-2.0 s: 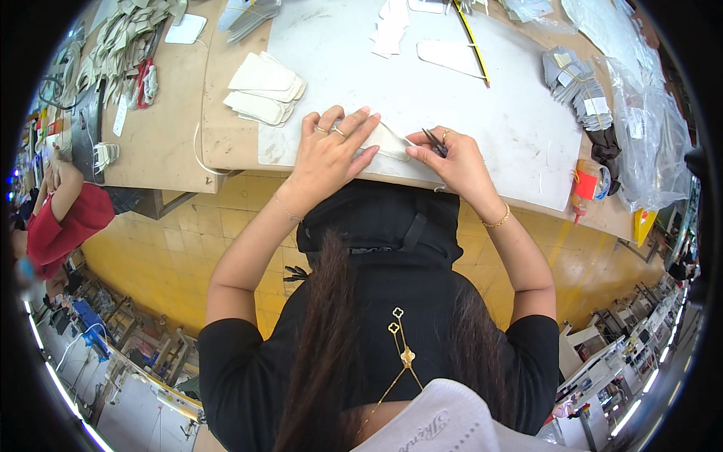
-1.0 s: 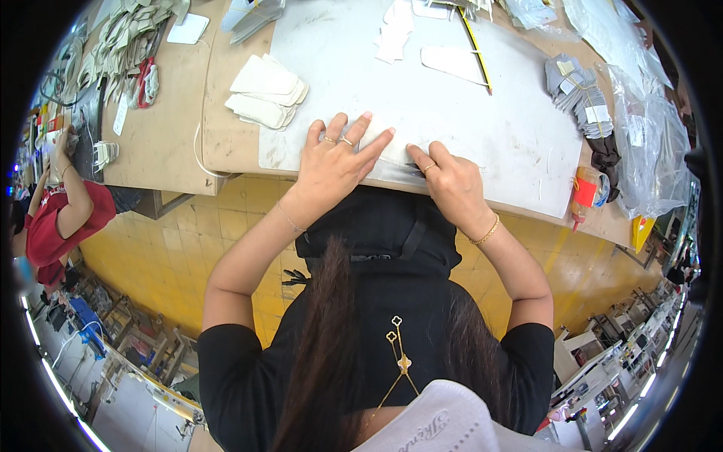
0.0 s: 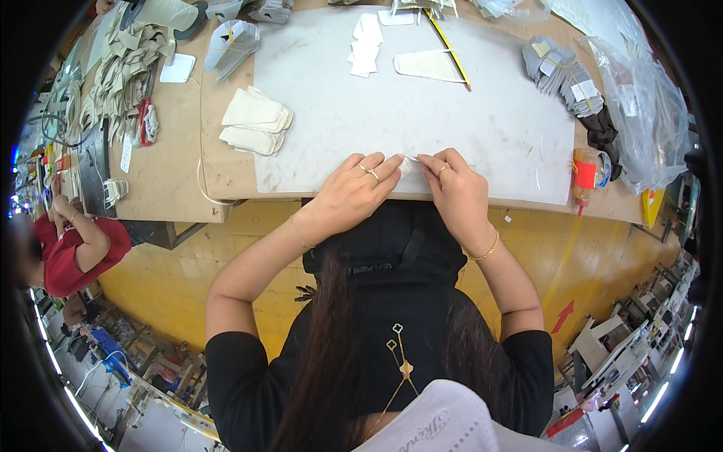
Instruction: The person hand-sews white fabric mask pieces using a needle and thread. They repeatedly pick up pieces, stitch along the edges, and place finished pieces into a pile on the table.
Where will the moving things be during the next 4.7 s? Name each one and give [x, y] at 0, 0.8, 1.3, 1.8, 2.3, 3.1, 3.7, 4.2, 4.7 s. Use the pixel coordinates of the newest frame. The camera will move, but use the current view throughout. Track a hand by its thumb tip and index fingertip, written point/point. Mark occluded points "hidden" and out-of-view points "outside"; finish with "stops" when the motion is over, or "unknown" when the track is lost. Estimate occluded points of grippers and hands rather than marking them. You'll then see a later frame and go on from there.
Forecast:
black thread snips: [434, 168] [434, 186] [420, 183] [415, 194] [421, 149] [422, 155] [405, 188] [400, 187] [391, 162]
white fabric piece: [402, 169] [405, 171] [404, 174] [403, 182] [397, 182] [397, 182] [393, 186] [392, 185] [389, 178]
thin white tape strip: [412, 159] [410, 164] [407, 160] [403, 154] [400, 147] [398, 148] [394, 154] hidden hidden
left hand: [381, 190]/[396, 170] [382, 190]/[398, 169] [386, 189]/[398, 170] [386, 182]/[399, 161] [374, 179]/[382, 162] [375, 180]/[384, 161] [376, 180]/[385, 161] [376, 182]/[385, 159] [373, 164]/[383, 137]
right hand: [426, 169]/[422, 157] [423, 183]/[420, 167] [418, 178]/[413, 159] [424, 187]/[411, 166] [410, 151]/[402, 137] [406, 157]/[410, 147] [414, 181]/[405, 160] [414, 179]/[399, 155] [402, 158]/[390, 140]

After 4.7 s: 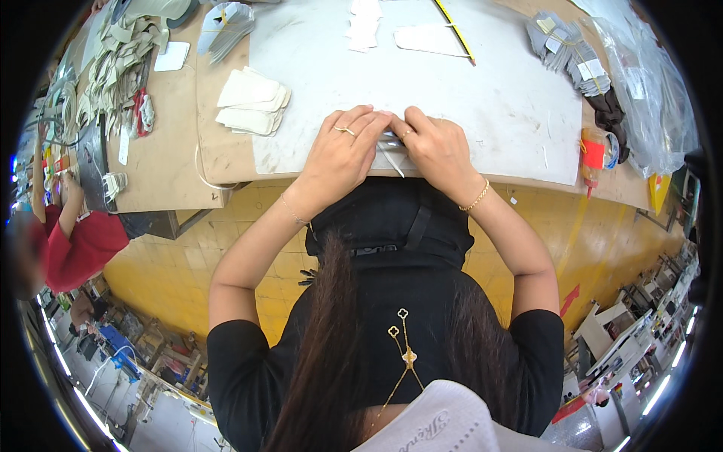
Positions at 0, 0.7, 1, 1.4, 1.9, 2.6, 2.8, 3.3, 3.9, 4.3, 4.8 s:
black thread snips: [394, 139] [448, 167] [452, 171] [447, 175] [441, 155] [473, 125] [511, 114] [481, 75] [418, 75] [407, 96] [396, 117]
white fabric piece: [393, 153] [401, 144] [404, 146] [408, 152] [401, 148] [417, 107] [438, 42] stops
white fabric piece: hidden hidden hidden hidden hidden hidden hidden [245, 95] [375, 122] [388, 127] [378, 133]
thin white tape strip: hidden [429, 143] [432, 147] [427, 146] [442, 154] [464, 167] [483, 155] [475, 139] [430, 125] [404, 109] [373, 110]
left hand: [376, 141]/[385, 113] [380, 140]/[386, 114] [375, 147]/[394, 122] [385, 153]/[404, 132] [387, 137]/[383, 121] [418, 99]/[408, 84] [436, 40]/[419, 9] [245, 89]/[222, 87] [394, 119]/[378, 84] [402, 126]/[402, 125] [363, 149]/[365, 129]
right hand: [406, 135]/[393, 116] [451, 162]/[442, 141] [450, 168]/[444, 148] [449, 168]/[440, 151] [437, 163]/[441, 140] [464, 125]/[473, 112] [493, 112]/[510, 98] [455, 76]/[468, 56] [397, 84]/[394, 59] [396, 96]/[399, 91] [387, 116]/[382, 104]

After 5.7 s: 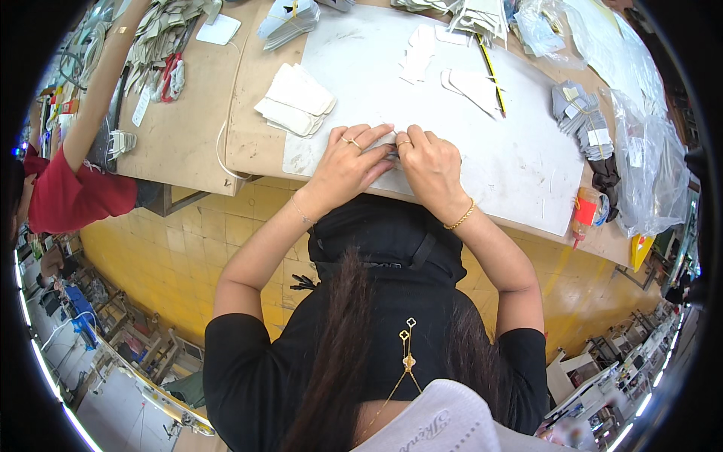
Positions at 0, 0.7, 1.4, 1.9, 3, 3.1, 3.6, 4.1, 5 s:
black thread snips: [392, 153] [433, 185] [448, 166] [457, 154] [432, 170] [437, 138] [445, 161] [430, 178] [446, 205]
white fabric piece: [390, 153] [400, 156] [405, 160] [416, 167] [406, 178] [413, 168] [417, 171] stops
thin white tape strip: hidden [418, 156] [424, 152] [428, 149] [420, 147] [420, 136] [419, 150] [412, 149] [432, 173]
left hand: [387, 167]/[389, 150] [384, 164]/[393, 139] [381, 167]/[403, 145] [400, 179]/[415, 163] [403, 163]/[410, 147] [399, 160]/[401, 142] [400, 165]/[403, 149] [400, 164]/[407, 147] [395, 176]/[419, 157]
right hand: [407, 150]/[407, 145] [441, 183]/[430, 159] [438, 185]/[426, 160] [437, 156]/[437, 142] [438, 174]/[431, 155] [432, 141]/[426, 127] [431, 161]/[433, 153] [432, 182]/[423, 158] [449, 201]/[438, 181]

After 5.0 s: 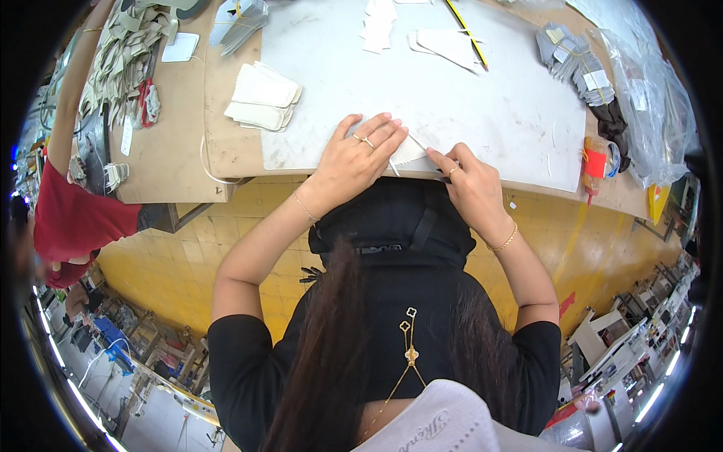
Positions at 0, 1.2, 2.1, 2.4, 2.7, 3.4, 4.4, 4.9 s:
black thread snips: [441, 175] [447, 168] [537, 142] [524, 138] [550, 128] [671, 287] [506, 104] [609, 178]
white fabric piece: [406, 148] [408, 160] [448, 48] stops
white fabric piece: hidden hidden hidden [260, 93] [269, 87] [260, 98] [423, 153] [418, 161]
thin white tape strip: [420, 144] [434, 156] [500, 166] [488, 174] [503, 153] [689, 217] [429, 109] [421, 108]
left hand: [382, 152]/[403, 128] [397, 152]/[394, 144] [273, 75]/[250, 60] [264, 91]/[247, 81] [258, 91]/[241, 84] [250, 97]/[237, 105] [446, 127]/[438, 88] [442, 107]/[440, 96]
right hand: [444, 170]/[428, 151] [444, 175]/[452, 159] [522, 135]/[532, 126] [508, 132]/[518, 122] [539, 116]/[546, 102] unknown

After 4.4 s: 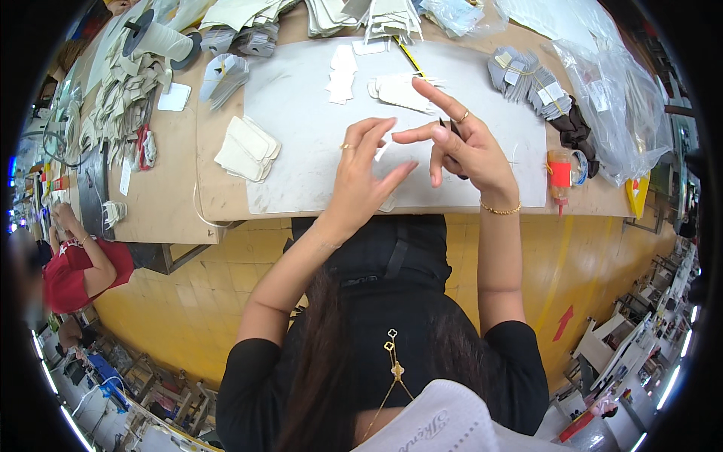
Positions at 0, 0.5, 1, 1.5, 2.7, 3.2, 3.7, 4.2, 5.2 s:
black thread snips: [451, 136] [556, 181] [640, 239] [448, 168] [387, 150] [410, 157] [411, 157] [416, 152] [401, 195]
white fabric piece: [384, 190] [379, 197] [370, 189] [364, 168] [360, 169] [365, 169] [368, 170] [383, 170] [380, 192]
thin white tape strip: [383, 150] [379, 150] [607, 202] [412, 171] [360, 156] [381, 161] [383, 159] [392, 158] hidden
left hand: [405, 164]/[394, 130] [399, 147]/[397, 137] [359, 210]/[363, 187] [355, 198]/[358, 174] [355, 187]/[357, 170] [356, 185]/[356, 153] [357, 188]/[367, 161] [372, 188]/[381, 172] [373, 180]/[384, 167]
right hand: [434, 127]/[413, 86] [384, 146]/[380, 135] [686, 257]/[685, 255] [419, 177]/[417, 173] [367, 153]/[378, 157] [389, 163]/[403, 167] [393, 164]/[406, 165] [402, 158]/[411, 155] [411, 190]/[395, 169]

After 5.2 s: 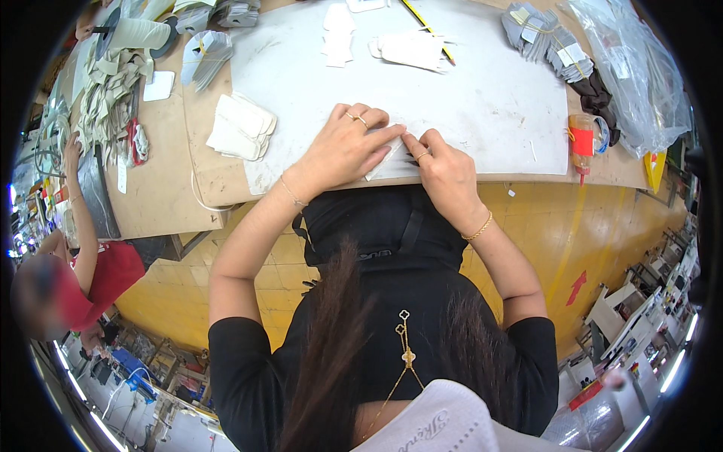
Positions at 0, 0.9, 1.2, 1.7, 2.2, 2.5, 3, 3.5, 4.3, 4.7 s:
black thread snips: [413, 162] [410, 119] [417, 118] [412, 125] [397, 158] [390, 154] [410, 156] [407, 162] [425, 158] [422, 147]
white fabric piece: [391, 162] [385, 150] [385, 150] [386, 149] [384, 155] [372, 142] [370, 136] [374, 138] [372, 159] [378, 162]
thin white tape strip: hidden [385, 118] [386, 121] [386, 121] [385, 124] [385, 125] [385, 129] [391, 133] [402, 141] [408, 144]
left hand: [382, 147]/[393, 133] [364, 150]/[374, 133] [364, 150]/[373, 135] [370, 148]/[373, 135] [372, 147]/[375, 129] [358, 136]/[362, 112] [352, 140]/[363, 112] [353, 148]/[371, 121] [366, 158]/[357, 144] [373, 165]/[364, 147]
right hand: [425, 156]/[405, 135] [388, 124]/[395, 116] [396, 122]/[406, 118] [393, 125]/[399, 117] [403, 149]/[389, 132] [398, 149]/[387, 132] [408, 149]/[394, 133] [415, 157]/[399, 135] [414, 168]/[418, 141] [416, 153]/[422, 133]

